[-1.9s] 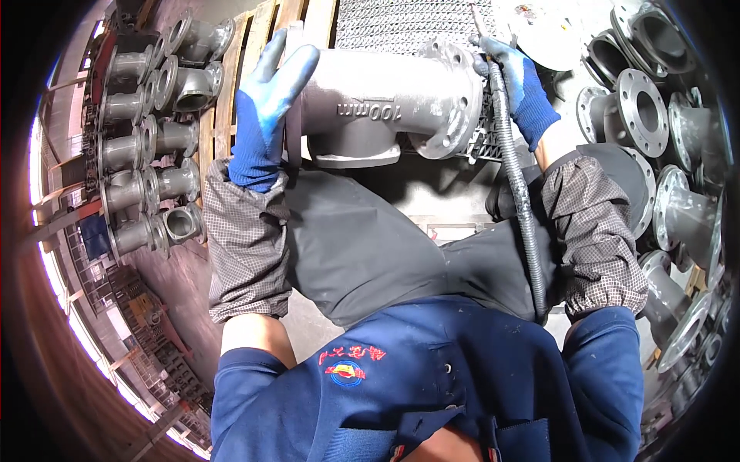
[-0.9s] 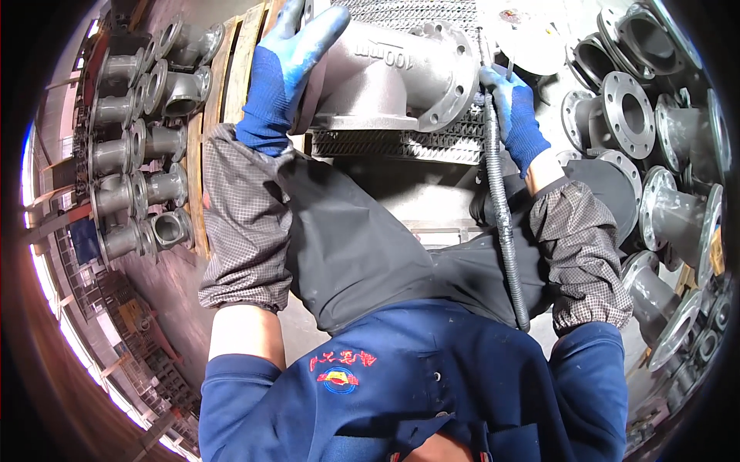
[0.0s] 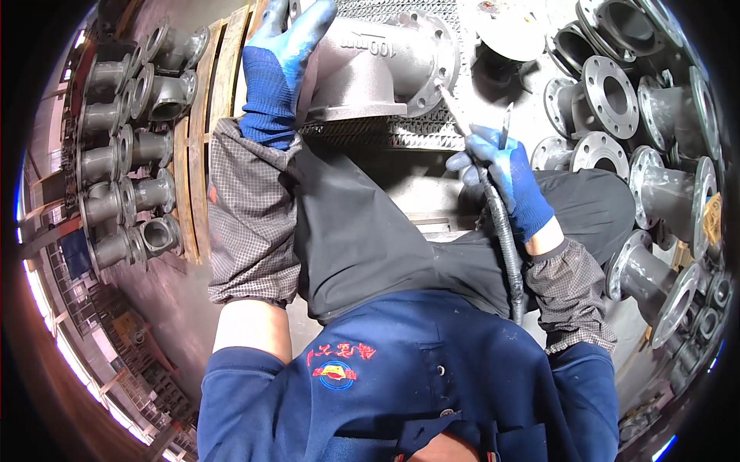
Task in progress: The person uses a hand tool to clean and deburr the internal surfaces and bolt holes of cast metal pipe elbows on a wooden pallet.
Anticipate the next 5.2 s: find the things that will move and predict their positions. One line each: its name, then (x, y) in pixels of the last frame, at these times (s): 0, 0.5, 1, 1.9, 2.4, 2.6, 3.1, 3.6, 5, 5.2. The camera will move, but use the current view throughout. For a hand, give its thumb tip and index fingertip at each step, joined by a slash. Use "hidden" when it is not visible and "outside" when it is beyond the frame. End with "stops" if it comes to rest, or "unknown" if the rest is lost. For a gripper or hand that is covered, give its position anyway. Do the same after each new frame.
gray flanged cast pipe fitting: (370, 64) (368, 65) (371, 59) (371, 59) (371, 59) (358, 68) (345, 78) (352, 70) stops
air die grinder with hose: (480, 167) (446, 153) (440, 125) (336, 81) (346, 85) (492, 119) (465, 220) (448, 197) stops
thin metal scraper blade: (505, 129) (478, 119) (479, 108) (343, 109) (410, 99) (528, 100) (477, 91) (442, 87) (444, 91) (455, 82)
left hand: (329, 25)/outside (333, 9)/outside (336, 26)/outside (329, 39)/(349, 29) (326, 22)/outside (323, 46)/(270, 17) (299, 76)/(258, 52) (321, 65)/(266, 39) (342, 65)/(279, 28) (327, 67)/(275, 28)
right hand: (472, 138)/(463, 133) (446, 124)/(438, 121) (442, 105)/(425, 103) (342, 104)/(363, 96) (366, 124)/(354, 109) (488, 98)/(472, 87) (462, 176)/(432, 177) (445, 113)/(446, 88) (449, 111)/(444, 94) (450, 93)/(447, 76)

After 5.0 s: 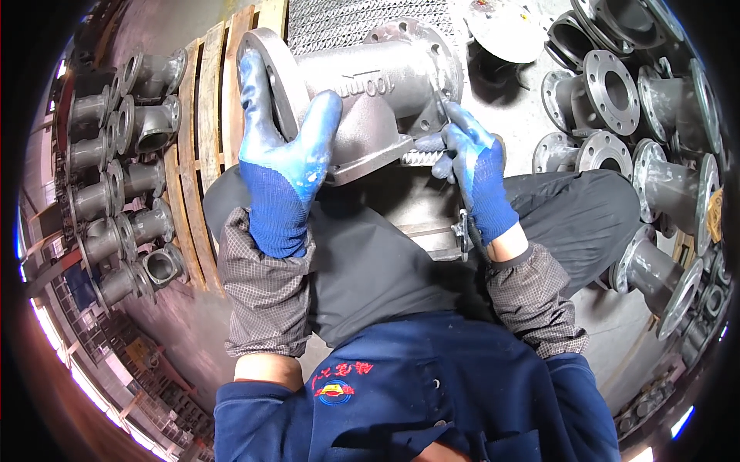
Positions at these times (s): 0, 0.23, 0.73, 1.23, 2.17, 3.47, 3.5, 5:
gray flanged cast pipe fitting: (356, 97) (351, 98) (343, 96) (339, 134) (424, 96) (320, 47) (318, 48) (321, 75)
thin metal scraper blade: (444, 106) (456, 98) (434, 48) (393, 68) (529, 52) outside outside (412, 73)
left hand: (334, 99)/(257, 59) (317, 100)/(252, 62) (280, 109)/(270, 70) (259, 69)/(264, 45) (363, 44)/(356, 19) (236, 44)/(258, 39) (235, 51)/(256, 46) (262, 31)/(265, 37)
right hand: (451, 129)/(443, 109) (452, 112)/(447, 90) (428, 72)/(420, 50) (399, 98)/(391, 63) (509, 66)/(504, 55) outside outside (398, 75)/(389, 58)

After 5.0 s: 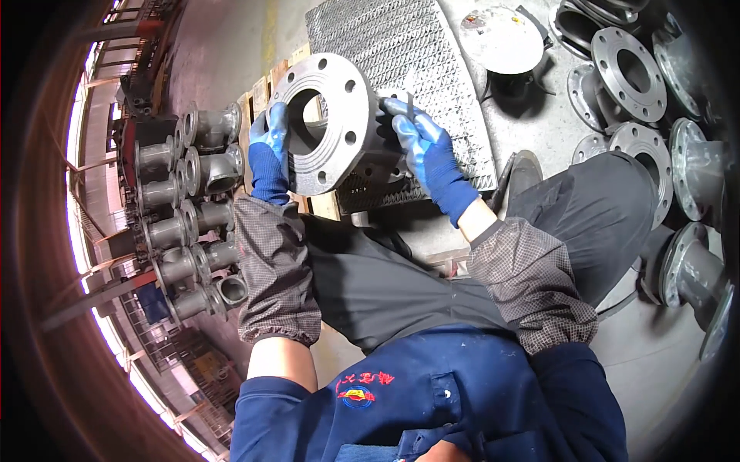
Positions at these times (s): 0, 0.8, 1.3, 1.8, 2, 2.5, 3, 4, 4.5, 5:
gray flanged cast pipe fitting: (341, 127) (336, 127) (319, 139) (289, 160) (301, 148) (188, 243) (227, 256) (211, 237) (213, 229) (225, 222)
thin metal scraper blade: (410, 113) (363, 88) (373, 58) (383, 28) (388, 16) (210, 132) (209, 237) (272, 177) (291, 174) (407, 180)
left hand: (280, 103)/(287, 103) (275, 108)/(279, 109) (273, 112)/(281, 112) (291, 104)/(305, 105) (283, 109)/(310, 103) (212, 215)/(219, 206) (257, 275)/(255, 274) (231, 227)/(214, 222) (217, 203)/(209, 216) (242, 192)/(241, 194)
right hand: (396, 119)/(388, 103) (369, 112)/(357, 91) (369, 95)/(358, 84) (386, 52)/(378, 49) (392, 40)/(383, 42) (225, 146)/(220, 144) (213, 232)/(211, 233) (271, 185)/(281, 187) (273, 158)/(292, 169) (389, 169)/(380, 186)

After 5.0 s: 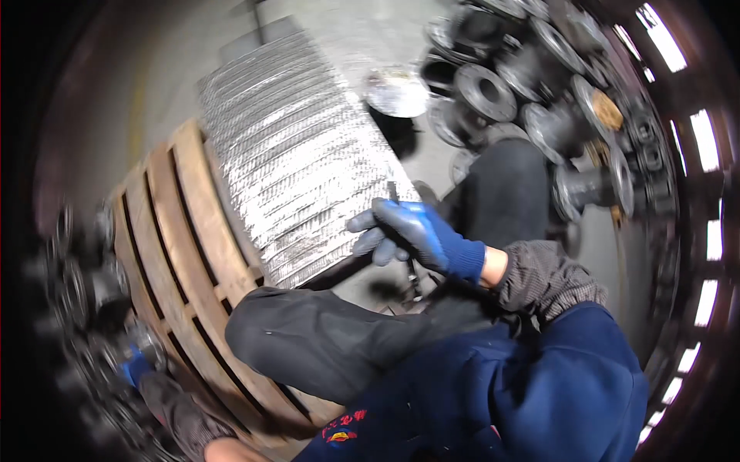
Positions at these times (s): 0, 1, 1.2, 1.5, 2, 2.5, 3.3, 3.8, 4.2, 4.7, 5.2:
thin metal scraper blade: (395, 206) (565, 130) (549, 152) (589, 146) (551, 137) (498, 136) hidden hidden hidden (543, 139) (609, 169)
brown cardboard tag: hidden (616, 122) (616, 122) (599, 121) (527, 55) (129, 368) (106, 354) (101, 369) stops
left hand: (131, 315)/(128, 319) (524, 81)/(508, 53) (583, 98)/(596, 89) (586, 115)/(601, 109) (490, 45)/(489, 38) (132, 378)/(117, 372) (108, 340)/(102, 348) (226, 369)/(217, 382) (218, 349)/(214, 349) (354, 95)/(345, 75) (579, 124)/(585, 95)
right hand: (380, 198)/(358, 226) (572, 116)/(547, 104) (577, 129)/(559, 113) (582, 140)/(576, 134) (570, 118)/(550, 104) (513, 86)/(485, 80) (471, 77)/(452, 78) (469, 93)/(446, 99) (480, 124)/(453, 134) (545, 129)/(514, 126) (612, 161)/(598, 152)

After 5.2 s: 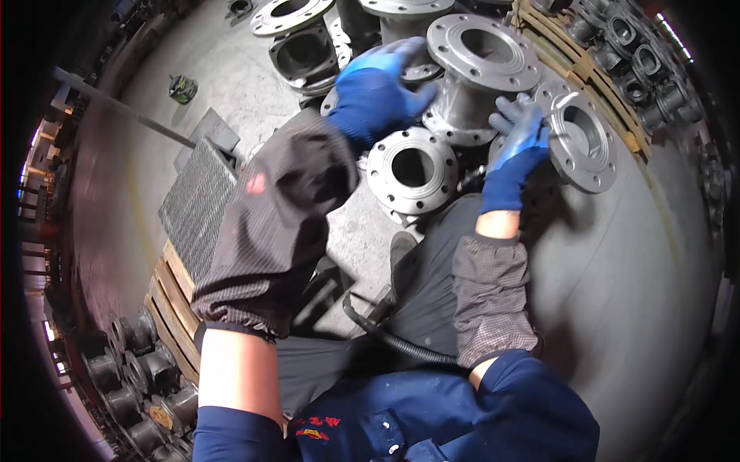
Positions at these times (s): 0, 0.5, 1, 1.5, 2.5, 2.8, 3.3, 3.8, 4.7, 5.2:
thin metal scraper blade: (543, 115) (525, 95) (519, 92) (496, 96) hidden hidden (203, 232) (229, 203) (193, 223) (179, 269)
gray flanged cast pipe fitting: (476, 79) (472, 71) (411, 132) (399, 151) (234, 274) (224, 286) (236, 297) (240, 291) (230, 292) (226, 309)
left hand: (435, 87)/(422, 38) (492, 94)/(491, 67) (406, 159)/(430, 133) (334, 124)/(345, 123) (188, 296)/(197, 285) (175, 301)/(182, 290) (185, 317)/(184, 302) (179, 315)/(167, 296) (173, 305)/(188, 297) (176, 315)/(193, 310)
right hand: (538, 102)/(519, 97) (504, 98)/(502, 93) (499, 101)/(484, 95) (468, 98)/(463, 97) (240, 237)/(234, 228) (226, 212)/(222, 210) (195, 245)/(202, 247) (240, 233)/(233, 221) (207, 244)/(191, 239) (182, 288)/(188, 284)

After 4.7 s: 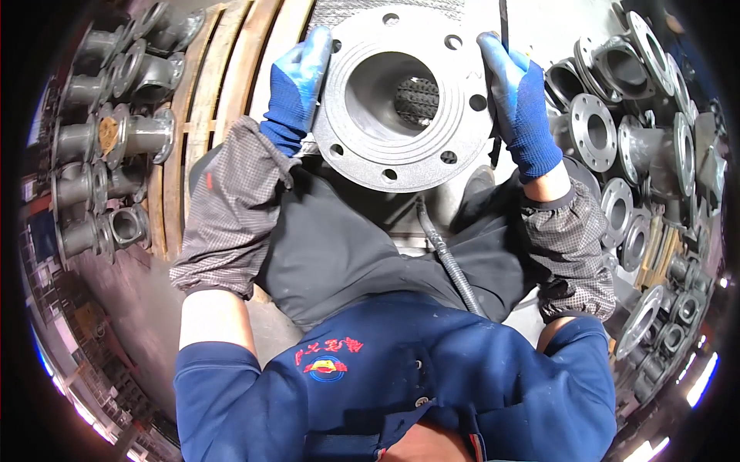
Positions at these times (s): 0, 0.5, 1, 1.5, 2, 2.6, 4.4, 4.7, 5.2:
thin metal scraper blade: (505, 37) (452, 36) (465, 33) (509, 34) (510, 53) (450, 84) (427, 149) (451, 93) hidden
gray flanged cast pipe fitting: (402, 102) (364, 107) (370, 98) (368, 74) (368, 72) (339, 82) (373, 51) (361, 89) (393, 71)
left hand: (333, 36)/(343, 47) (293, 45)/(308, 60) (345, 113)/(305, 53) (318, 52)/(299, 14) (316, 40)/(285, 19) (242, 61)/(266, 43) (323, 47)/(290, 8) (287, 72)/(298, 35) (362, 75)/(338, 5)
right hand: (481, 60)/(477, 35) (427, 50)/(417, 51) (433, 50)/(401, 59) (494, 14)/(464, 10) (497, 42)/(480, 45) (440, 79)/(425, 86) (435, 106)/(434, 86) (438, 73)/(420, 76) (443, 112)/(433, 119)

